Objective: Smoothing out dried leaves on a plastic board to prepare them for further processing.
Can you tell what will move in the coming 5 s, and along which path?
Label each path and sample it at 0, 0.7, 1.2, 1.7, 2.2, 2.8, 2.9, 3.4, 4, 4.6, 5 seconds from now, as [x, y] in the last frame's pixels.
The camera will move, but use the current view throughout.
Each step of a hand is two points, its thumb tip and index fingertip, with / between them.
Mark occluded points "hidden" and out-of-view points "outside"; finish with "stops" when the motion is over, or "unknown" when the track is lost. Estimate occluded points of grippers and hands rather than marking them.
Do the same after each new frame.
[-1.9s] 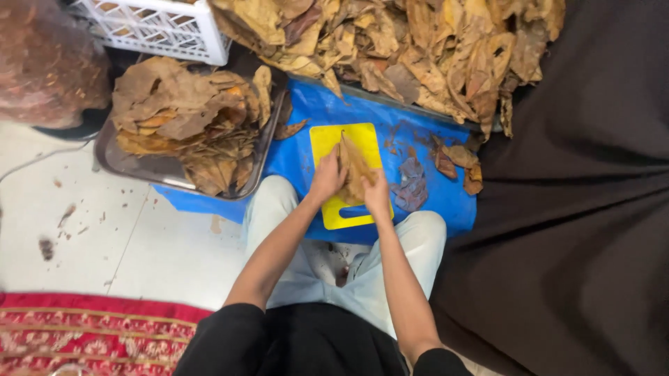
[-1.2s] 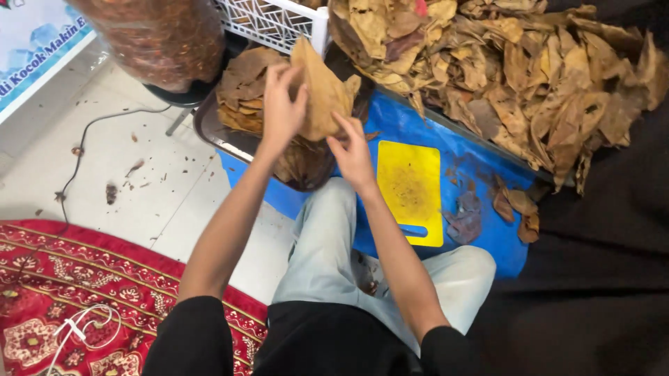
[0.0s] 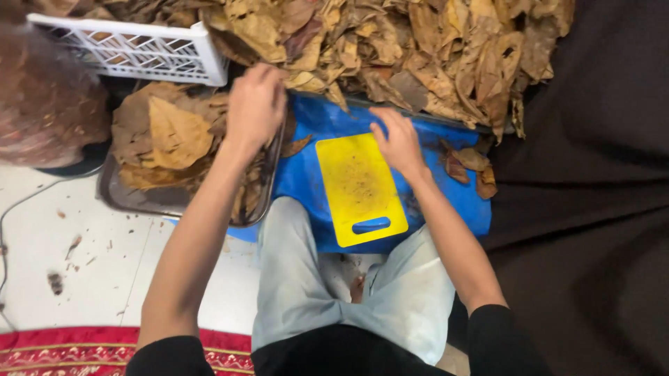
brown teardrop leaf with holes: hidden [460, 13] [452, 44] [367, 171] [368, 200] [364, 200] [365, 199] [360, 195] stops
left hand: [278, 90]/[283, 76] [403, 95]/[405, 70] [407, 81]/[406, 85] [365, 177]/[355, 170] [364, 195]/[356, 188] [350, 193]/[349, 170] [349, 194]/[350, 167] [344, 190]/[353, 165] [346, 179]/[349, 168] [351, 167]/[358, 158] [354, 164]/[373, 156]
right hand: [374, 128]/[372, 111] [466, 30]/[459, 19] [454, 103]/[452, 68] [371, 219]/[368, 195] [376, 193]/[383, 180] [377, 188]/[380, 172] [380, 188]/[382, 171] [371, 188]/[366, 172] [367, 194]/[367, 179] [371, 197]/[364, 177] [368, 191]/[366, 170]

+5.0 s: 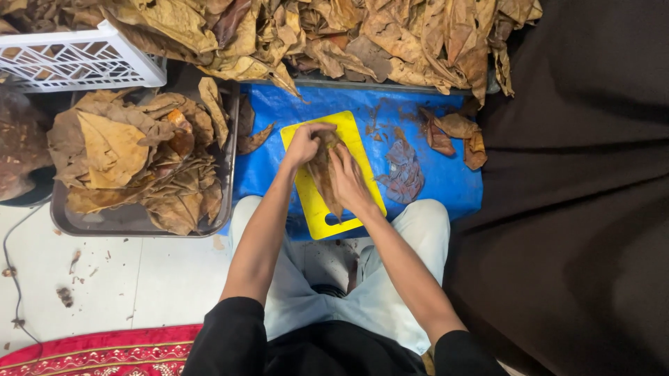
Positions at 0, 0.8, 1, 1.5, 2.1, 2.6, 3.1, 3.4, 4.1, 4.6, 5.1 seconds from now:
brown teardrop leaf with holes: [326, 170] [326, 178] [327, 173] [324, 169] [318, 182] [321, 178] [331, 168] [329, 169] [323, 166] stops
left hand: [317, 142]/[337, 130] [318, 142]/[326, 138] [317, 143]/[320, 133] [306, 143]/[303, 132] [299, 172]/[303, 148] [304, 183]/[319, 149] [326, 167]/[330, 142] [339, 172]/[335, 145] [333, 167]/[339, 143] [310, 182]/[303, 162] [312, 178]/[308, 173]
right hand: [334, 172]/[328, 148] [329, 144]/[329, 129] [328, 143]/[333, 133] [334, 136]/[337, 132] [326, 171]/[322, 152] [319, 187]/[323, 161] [336, 181]/[354, 159] [336, 172]/[344, 167] [334, 180]/[329, 157] [319, 188]/[311, 168] [321, 191]/[311, 168]

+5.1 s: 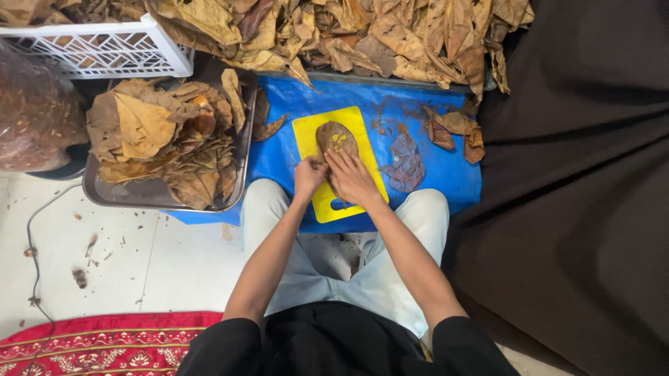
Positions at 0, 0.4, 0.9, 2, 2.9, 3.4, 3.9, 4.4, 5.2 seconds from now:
brown teardrop leaf with holes: [336, 151] [334, 154] [338, 154] [335, 161] [340, 165] [334, 159] [340, 159] [337, 158] [327, 155]
stained blue-grey cloth: [405, 163] [405, 163] [404, 151] [348, 150] [339, 123] [347, 150] [349, 177] [355, 193] [342, 150]
left hand: [324, 166]/[320, 162] [327, 170]/[330, 148] [343, 178]/[337, 147] [342, 182]/[331, 144] [343, 183]/[329, 144] [342, 184]/[334, 141] [342, 184]/[342, 147] [336, 164]/[340, 144] [335, 165]/[333, 144]
right hand: [332, 176]/[323, 155] [328, 179]/[326, 159] [387, 164]/[409, 140] [346, 149]/[345, 127] [340, 131]/[323, 115] [347, 165]/[337, 144] [360, 191]/[341, 177] [366, 202]/[345, 191] [342, 154]/[336, 134]

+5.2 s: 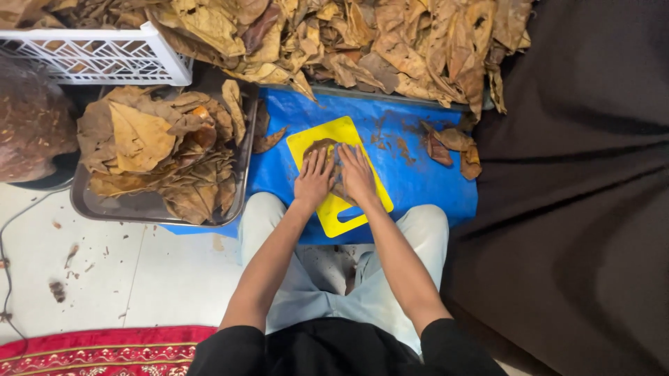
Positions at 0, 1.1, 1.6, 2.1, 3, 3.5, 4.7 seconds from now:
brown teardrop leaf with holes: [327, 167] [336, 170] [341, 181] [340, 174] [337, 182] [334, 171] [340, 179]
stained blue-grey cloth: [344, 163] [401, 191] [365, 177] [342, 182] [362, 139] [347, 172] [348, 171]
left hand: [335, 178]/[333, 157] [337, 179]/[327, 159] [333, 184]/[329, 171] [330, 199]/[330, 184] [337, 200]/[337, 182] [332, 197]/[333, 183] [340, 197]/[337, 176]
right hand: [344, 167]/[338, 147] [399, 195]/[394, 178] [367, 185]/[357, 171] [336, 196]/[334, 177] [359, 149]/[354, 130] [340, 183]/[337, 168] [349, 180]/[336, 162]

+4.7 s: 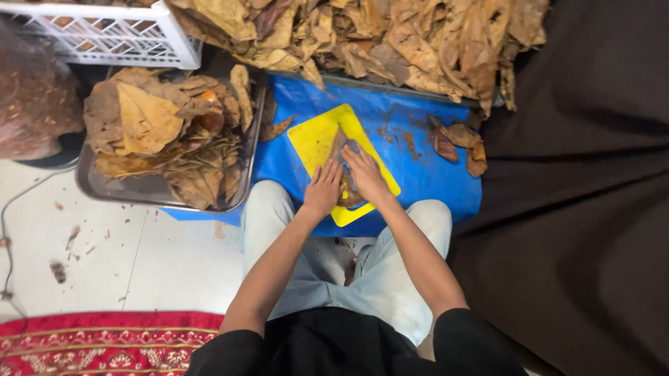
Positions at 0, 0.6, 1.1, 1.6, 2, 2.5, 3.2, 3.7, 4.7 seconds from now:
stained blue-grey cloth: [353, 159] [393, 177] [357, 171] [376, 149] [349, 152] [371, 187] [355, 163] [367, 188] [399, 191]
left hand: [344, 185]/[342, 164] [344, 185]/[346, 162] [344, 185]/[342, 164] [348, 182]/[347, 162] [346, 184]/[339, 168] [355, 194]/[340, 158] [354, 202]/[339, 158] [358, 200]/[339, 157] [320, 163]/[322, 151]
right hand: [354, 168]/[342, 150] [393, 181]/[383, 166] [352, 173]/[347, 154] [375, 142]/[370, 142] [347, 161]/[348, 151] [379, 200]/[365, 181] [350, 184]/[344, 165] [371, 208]/[356, 188] [407, 190]/[411, 178]

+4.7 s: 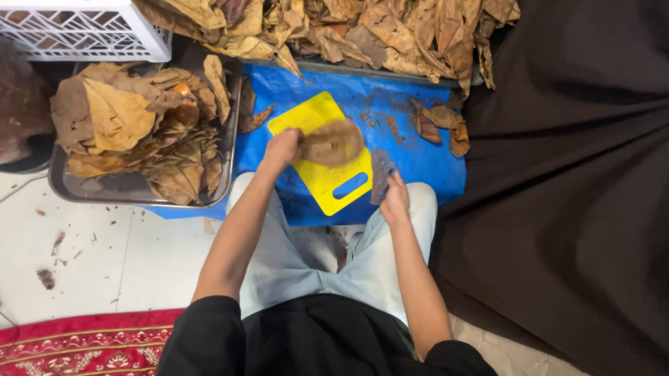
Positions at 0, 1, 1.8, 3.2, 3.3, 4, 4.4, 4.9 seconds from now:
stained blue-grey cloth: [380, 175] [343, 153] [384, 152] [384, 164] [384, 164] [384, 164] [381, 154] [315, 148]
left hand: [301, 153]/[302, 141] [312, 175]/[311, 153] [310, 174]/[306, 154] [313, 157]/[312, 144] [313, 159]/[312, 140] [313, 162]/[317, 146] [321, 166]/[314, 141] [319, 165]/[308, 133]
right hand: [389, 174]/[392, 163] [343, 166]/[331, 148] [363, 168]/[372, 145] [323, 188]/[317, 167] [323, 188]/[316, 167] [318, 195]/[320, 173] [368, 163]/[381, 142] [322, 158]/[315, 138]

